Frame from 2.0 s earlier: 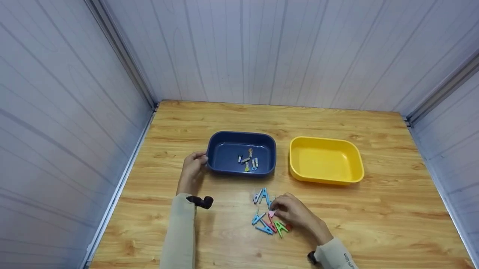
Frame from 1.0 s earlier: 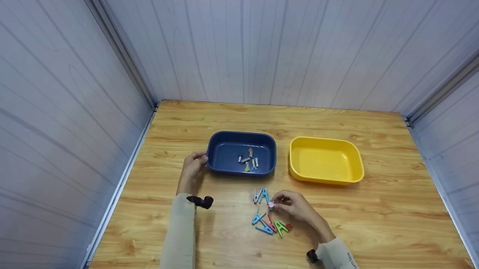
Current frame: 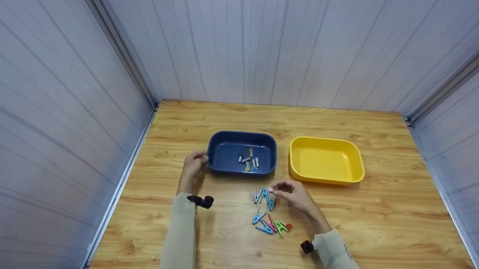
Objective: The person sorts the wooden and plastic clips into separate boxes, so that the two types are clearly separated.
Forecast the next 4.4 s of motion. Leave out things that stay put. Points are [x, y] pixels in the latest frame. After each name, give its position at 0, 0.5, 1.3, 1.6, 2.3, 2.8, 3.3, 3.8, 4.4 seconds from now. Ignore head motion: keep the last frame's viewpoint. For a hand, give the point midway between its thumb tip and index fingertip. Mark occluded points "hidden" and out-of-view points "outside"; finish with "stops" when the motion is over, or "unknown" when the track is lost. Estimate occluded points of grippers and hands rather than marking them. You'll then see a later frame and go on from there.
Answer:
small wooden clip with pink decoration: [270, 189] [269, 175] [265, 156] [264, 154] [259, 152] [255, 170] stops
right hand: [271, 188] [271, 173] [265, 155] [264, 153] [260, 151] [261, 151] [261, 152] [265, 154] [270, 159]

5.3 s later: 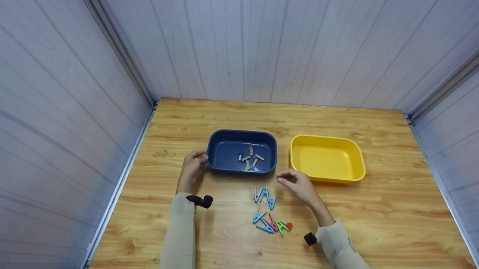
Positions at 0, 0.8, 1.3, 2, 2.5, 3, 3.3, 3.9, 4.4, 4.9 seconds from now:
small wooden clip with red decoration: [289, 226] [289, 226] [289, 226] [289, 226] [289, 224] [289, 225] [290, 226] [286, 223] [286, 214] [288, 205]
right hand: [276, 176] [279, 196] [280, 205] [282, 219] [282, 223] [283, 223] [282, 224] [284, 223] [283, 213] [285, 204]

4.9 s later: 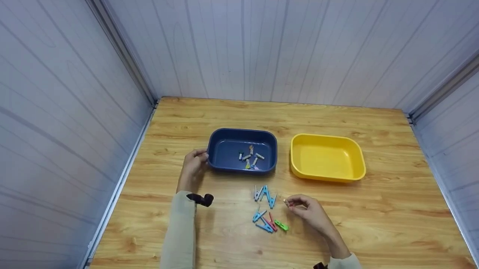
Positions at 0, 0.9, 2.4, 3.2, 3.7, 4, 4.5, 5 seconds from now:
small wooden clip with red decoration: [288, 203] [284, 190] [269, 159] [260, 151] [257, 151] [251, 157] stops
right hand: [285, 203] [282, 190] [267, 158] [258, 152] [256, 152] [257, 150] [258, 152] [262, 152]

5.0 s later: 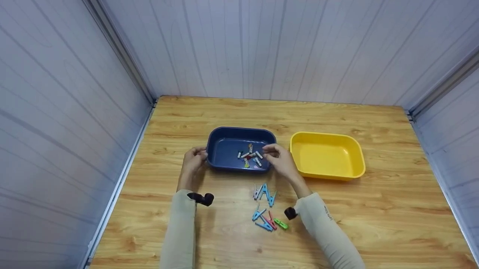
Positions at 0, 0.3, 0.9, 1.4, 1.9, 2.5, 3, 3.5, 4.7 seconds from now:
left hand: [204, 150] [202, 148] [198, 144] [203, 143] [210, 147] [216, 153] [219, 157] [229, 164] [253, 185]
right hand: [261, 150] [265, 150] [279, 148] [292, 149] [310, 148] [334, 145] [347, 147] [359, 150] [363, 156]

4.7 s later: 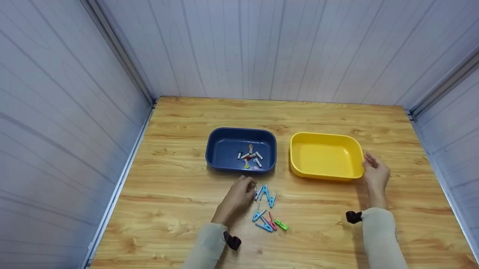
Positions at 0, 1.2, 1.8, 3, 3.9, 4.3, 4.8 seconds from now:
pale lavender plastic clip: [257, 194] [258, 194] [259, 191] [285, 165] [296, 159] [298, 158] [302, 157]
left hand: [253, 186] [253, 194] [256, 191] [283, 165] [294, 158] [296, 157] [299, 156]

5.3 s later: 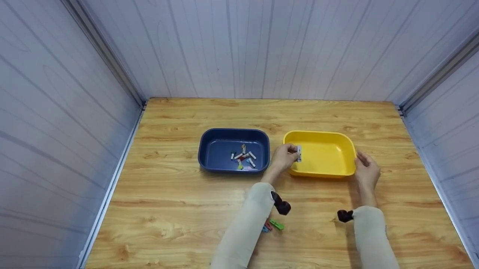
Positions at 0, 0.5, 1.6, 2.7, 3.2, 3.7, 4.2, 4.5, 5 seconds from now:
pale lavender plastic clip: [299, 153] [303, 157] [308, 166] stops
left hand: [296, 152] [298, 150] [291, 153] [272, 167] [266, 178] [261, 184] [261, 186] stops

